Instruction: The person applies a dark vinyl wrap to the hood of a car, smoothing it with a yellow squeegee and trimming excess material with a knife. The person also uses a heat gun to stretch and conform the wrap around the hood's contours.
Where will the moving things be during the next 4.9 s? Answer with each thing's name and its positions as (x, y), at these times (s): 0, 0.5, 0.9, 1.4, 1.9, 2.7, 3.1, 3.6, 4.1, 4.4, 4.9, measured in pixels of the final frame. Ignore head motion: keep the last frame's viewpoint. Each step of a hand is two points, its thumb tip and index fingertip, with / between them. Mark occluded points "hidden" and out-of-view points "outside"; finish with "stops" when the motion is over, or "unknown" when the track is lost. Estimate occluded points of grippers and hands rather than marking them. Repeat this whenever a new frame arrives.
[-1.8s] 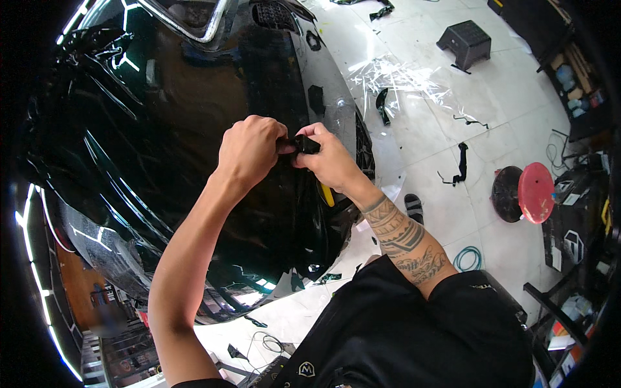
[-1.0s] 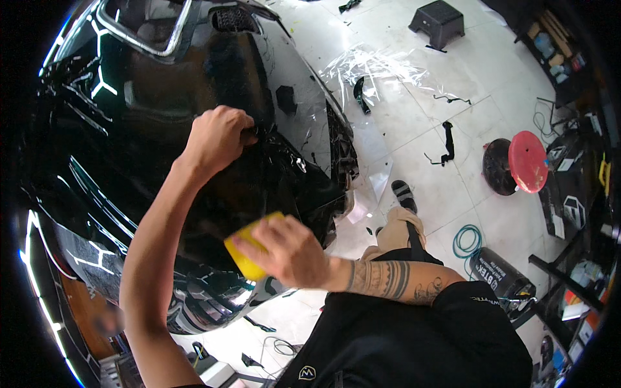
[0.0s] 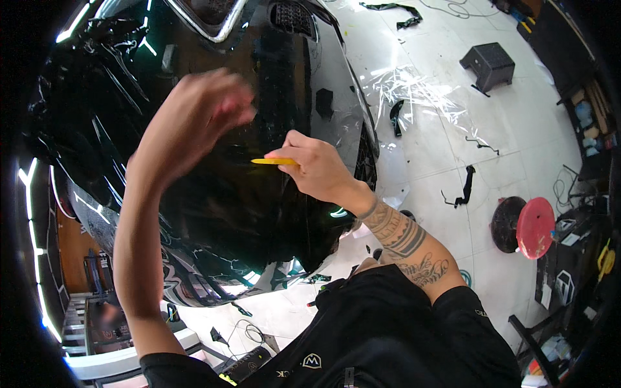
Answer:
yellow squeegee: (275, 161) (205, 174) (232, 276) (151, 195) (227, 215) (282, 198) (215, 180) (242, 174) (309, 328) hidden hidden
dark green vinyl wrap sheet: (209, 175) (209, 175) (209, 175) (209, 175) (209, 175) (209, 175) (155, 173) (183, 171) (186, 148) stops
left hand: (242, 124)/(242, 114) (210, 237)/(206, 225) (229, 272)/(190, 228) (137, 181)/(125, 182) (213, 197)/(204, 205) (141, 227)/(121, 237) (140, 220)/(139, 238) (150, 215)/(148, 224) (294, 335)/(291, 311) (350, 304)/(349, 301) (248, 238)/(237, 204)
right hand: (284, 166)/(272, 158) (216, 161)/(197, 152) (241, 284)/(201, 256) (196, 156)/(215, 152) (192, 156)/(213, 152) (268, 206)/(231, 215) (195, 212)/(179, 221) (222, 211)/(204, 221) outside/(286, 387) outside (504, 193)/(499, 185)

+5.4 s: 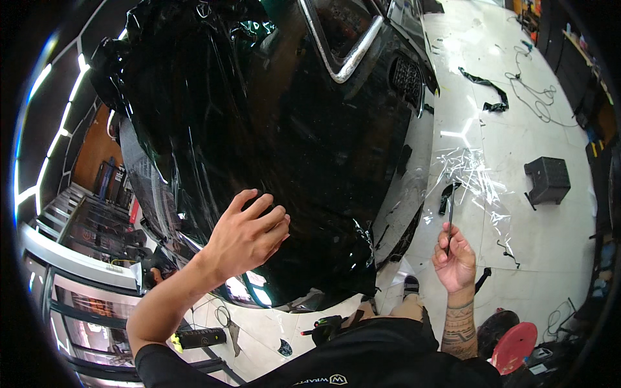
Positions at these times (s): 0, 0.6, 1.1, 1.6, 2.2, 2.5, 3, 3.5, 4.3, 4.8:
slim metal utility knife: (450, 223) (333, 197) (317, 198) (289, 177) (264, 165) (264, 165) (263, 166) (266, 172) (293, 207) (280, 204)
dark green vinyl wrap sheet: (257, 160) (253, 169) (253, 168) (247, 154) (236, 145) (239, 144) (240, 148) (241, 148) (247, 169) (249, 168)
left hand: (282, 236)/(288, 221) (264, 172)/(272, 154) (260, 163)/(270, 148) (251, 140)/(259, 127) (251, 131)/(255, 125) (255, 129)/(258, 123) (256, 127)/(258, 122) (256, 129)/(257, 123) (263, 169)/(275, 155) (258, 158)/(270, 149)
right hand: (454, 243)/(446, 224) (348, 223)/(339, 209) (331, 219)/(329, 217) (292, 204)/(296, 204) (269, 186)/(276, 193) (267, 184)/(275, 193) (262, 181)/(272, 192) (266, 188)/(276, 197) (296, 231)/(301, 230) (284, 222)/(292, 221)

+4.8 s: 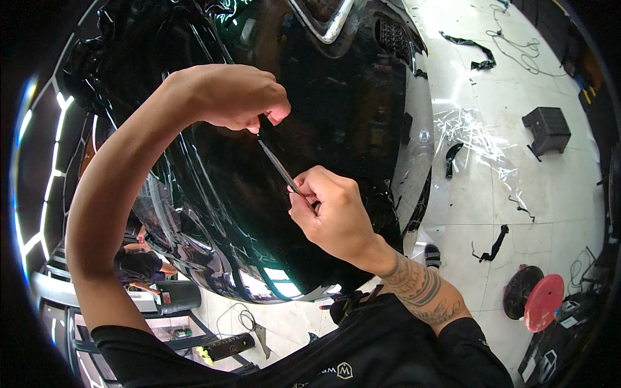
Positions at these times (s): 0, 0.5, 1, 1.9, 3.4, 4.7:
slim metal utility knife: (284, 175) (275, 182) (279, 165) (292, 179) (255, 211) (292, 181)
dark green vinyl wrap sheet: (244, 147) (243, 147) (249, 146) (257, 140) (255, 150) (254, 150)
left hand: (253, 131)/(263, 120) (263, 117)/(270, 117) (267, 116)/(272, 115) (273, 115)/(278, 116) (248, 131)/(258, 114) (257, 139)/(257, 120)
right hand: (293, 194)/(301, 192) (285, 204)/(297, 206) (285, 185)/(295, 189) (305, 203)/(308, 208) (286, 226)/(294, 219) (303, 199)/(312, 199)

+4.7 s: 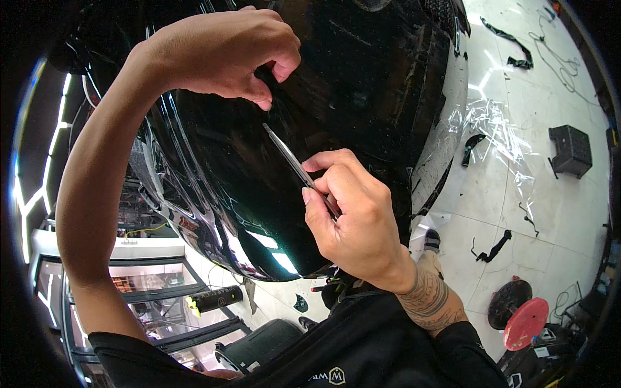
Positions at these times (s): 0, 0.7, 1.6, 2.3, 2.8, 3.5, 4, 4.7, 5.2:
slim metal utility knife: (296, 165) (296, 167) (287, 224) (332, 232) (331, 189) (328, 199) (328, 198) (323, 185) (333, 191)
dark green vinyl wrap sheet: (252, 114) (254, 119) (266, 116) (296, 145) (313, 128) (310, 138) (311, 133) (300, 142) (307, 144)
left hand: (258, 101)/(260, 77) (266, 95)/(267, 73) (266, 93)/(263, 79) (298, 138)/(277, 118) (285, 145)/(285, 119) (296, 146)/(291, 124) (298, 134)/(293, 115) (305, 124)/(285, 108) (306, 132)/(288, 116)
right hand: (307, 191)/(319, 194) (311, 196)/(319, 194) (326, 241)/(338, 241) (370, 237)/(382, 235) (356, 215)/(361, 207) (348, 227)/(354, 219) (345, 227)/(350, 219) (346, 215)/(347, 207) (358, 217)/(360, 211)

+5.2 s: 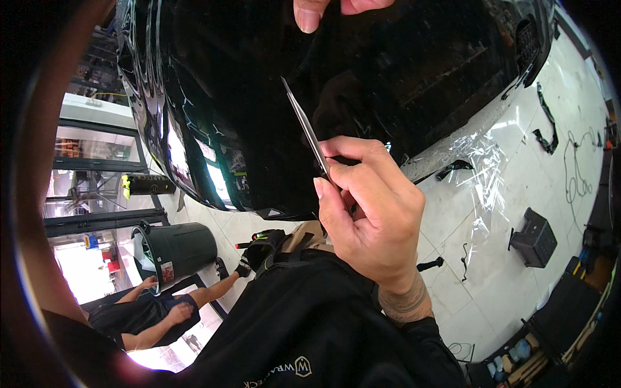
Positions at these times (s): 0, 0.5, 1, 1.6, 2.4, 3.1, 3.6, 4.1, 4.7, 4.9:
slim metal utility knife: (309, 134) (330, 171) (271, 188) (330, 201) (330, 162) (335, 146) (363, 150) (408, 139) (575, 83) hidden
dark green vinyl wrap sheet: (310, 58) (301, 63) (287, 62) (278, 61) (297, 74) (303, 72) (303, 66) (315, 66) outside outside
left hand: (319, 41)/(308, 11) (322, 36)/(319, 7) (304, 46)/(309, 13) (305, 50)/(302, 20) (330, 75)/(312, 39) (326, 85)/(310, 47) (335, 75)/(318, 43) (369, 58)/(361, 31) outside (467, 84)/(491, 64)
right hand: (321, 179)/(327, 175) (362, 200)/(365, 192) (314, 217)/(322, 209) (366, 218)/(372, 218) (346, 193)/(360, 191) (359, 179)/(367, 174) (394, 176)/(399, 169) (439, 155)/(444, 154) (555, 93)/(548, 74) outside

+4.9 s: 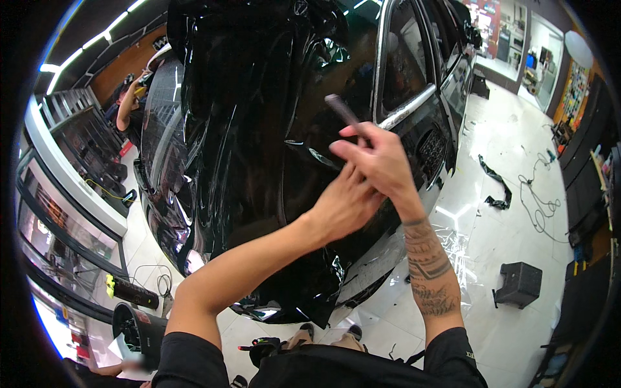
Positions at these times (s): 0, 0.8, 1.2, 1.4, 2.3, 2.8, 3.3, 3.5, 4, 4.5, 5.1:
slim metal utility knife: (348, 118) (458, 198) (523, 259) (521, 213) (304, 47) (306, 58) (294, 67) (295, 68) (298, 70) (301, 73) (284, 72)
dark green vinyl wrap sheet: (272, 170) (272, 170) (272, 170) (273, 161) (287, 176) (287, 193) (283, 186) (288, 196) (308, 199) (282, 179) (270, 183)
left hand: (368, 205)/(380, 189) (267, 120)/(283, 95) (196, 99)/(170, 87) (205, 88)/(199, 87) (210, 90)/(207, 64) (210, 102)/(220, 103) (184, 81)/(215, 74) (215, 102)/(221, 48) (187, 111)/(235, 67) (193, 82)/(220, 67) (217, 98)/(211, 73)
right hand: (338, 149)/(347, 139) (461, 178)/(458, 178) (519, 266)/(523, 269) (515, 231)/(514, 228) (280, 78)/(308, 85) (295, 85)/(301, 86) (280, 97)/(295, 96) (302, 102)/(315, 94) (304, 98)/(324, 92) (295, 98)/(303, 91) (290, 90)/(296, 96)

